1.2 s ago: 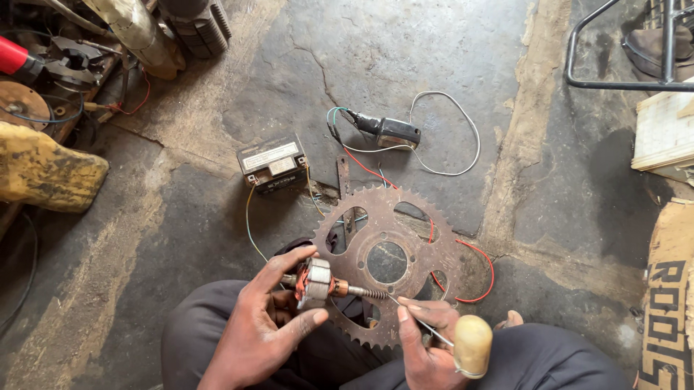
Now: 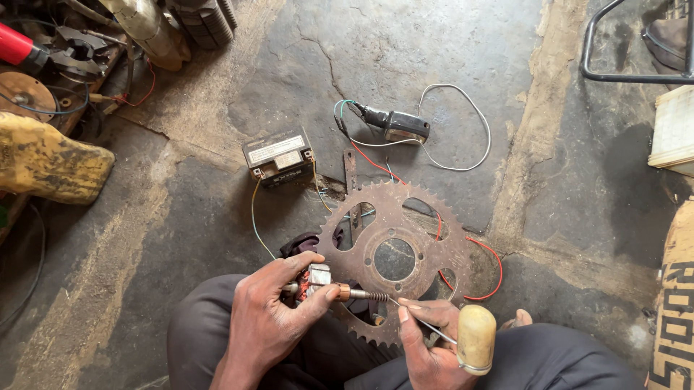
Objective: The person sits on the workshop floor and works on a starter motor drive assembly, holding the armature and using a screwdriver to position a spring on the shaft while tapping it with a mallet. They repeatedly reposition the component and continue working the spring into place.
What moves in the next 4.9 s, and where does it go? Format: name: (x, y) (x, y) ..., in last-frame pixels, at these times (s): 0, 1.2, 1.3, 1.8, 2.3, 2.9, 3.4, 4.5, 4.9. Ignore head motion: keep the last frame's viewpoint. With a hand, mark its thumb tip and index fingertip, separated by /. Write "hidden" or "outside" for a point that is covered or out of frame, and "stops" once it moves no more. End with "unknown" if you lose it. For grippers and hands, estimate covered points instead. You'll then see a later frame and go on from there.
motor armature with threaded shaft: (325, 288) (329, 296) (330, 299) (332, 304) (331, 300) (331, 283) (333, 278) (334, 275) (338, 279)
metal rod tool with cream mallet-like head: (466, 336) (451, 356) (451, 356) (480, 341) (467, 339) (470, 338) (477, 336) (486, 318) (488, 326)
left hand: (333, 291)/(316, 258) (346, 295)/(317, 268) (348, 300)/(318, 269) (346, 304)/(322, 275) (343, 296)/(319, 272) (337, 301)/(318, 251) (336, 308)/(322, 245) (336, 299)/(318, 248) (344, 301)/(336, 252)
right hand: (405, 314)/(416, 310) (402, 314)/(415, 316) (402, 317)/(414, 318) (408, 315)/(417, 313) (405, 311)/(415, 310) (403, 315)/(414, 316) (408, 312)/(421, 309) (419, 296)/(427, 291) (420, 302)/(430, 297)

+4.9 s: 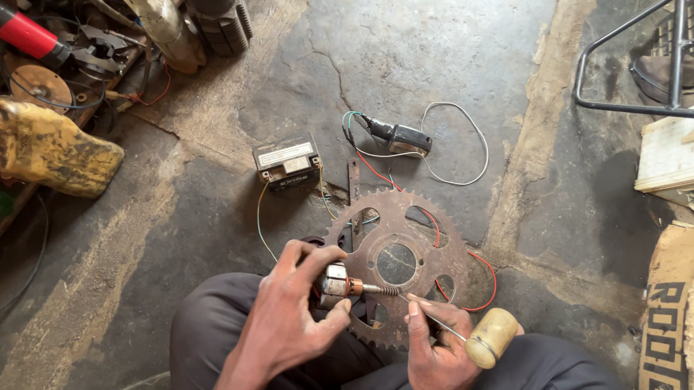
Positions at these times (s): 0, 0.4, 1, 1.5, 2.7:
motor armature with threaded shaft: (339, 283) (342, 290) (338, 302) (341, 303) (338, 297)
metal rod tool with cream mallet-like head: (481, 337) (475, 345) (478, 359) (484, 361) (478, 341)
left hand: (344, 304)/(338, 256) (361, 291)/(343, 264) (355, 302)/(339, 273) (359, 302)/(341, 275) (354, 306)/(336, 269)
right hand: (416, 310)/(426, 307) (411, 310)/(422, 310) (411, 322)/(422, 323) (415, 321)/(428, 322) (410, 310)/(423, 306)

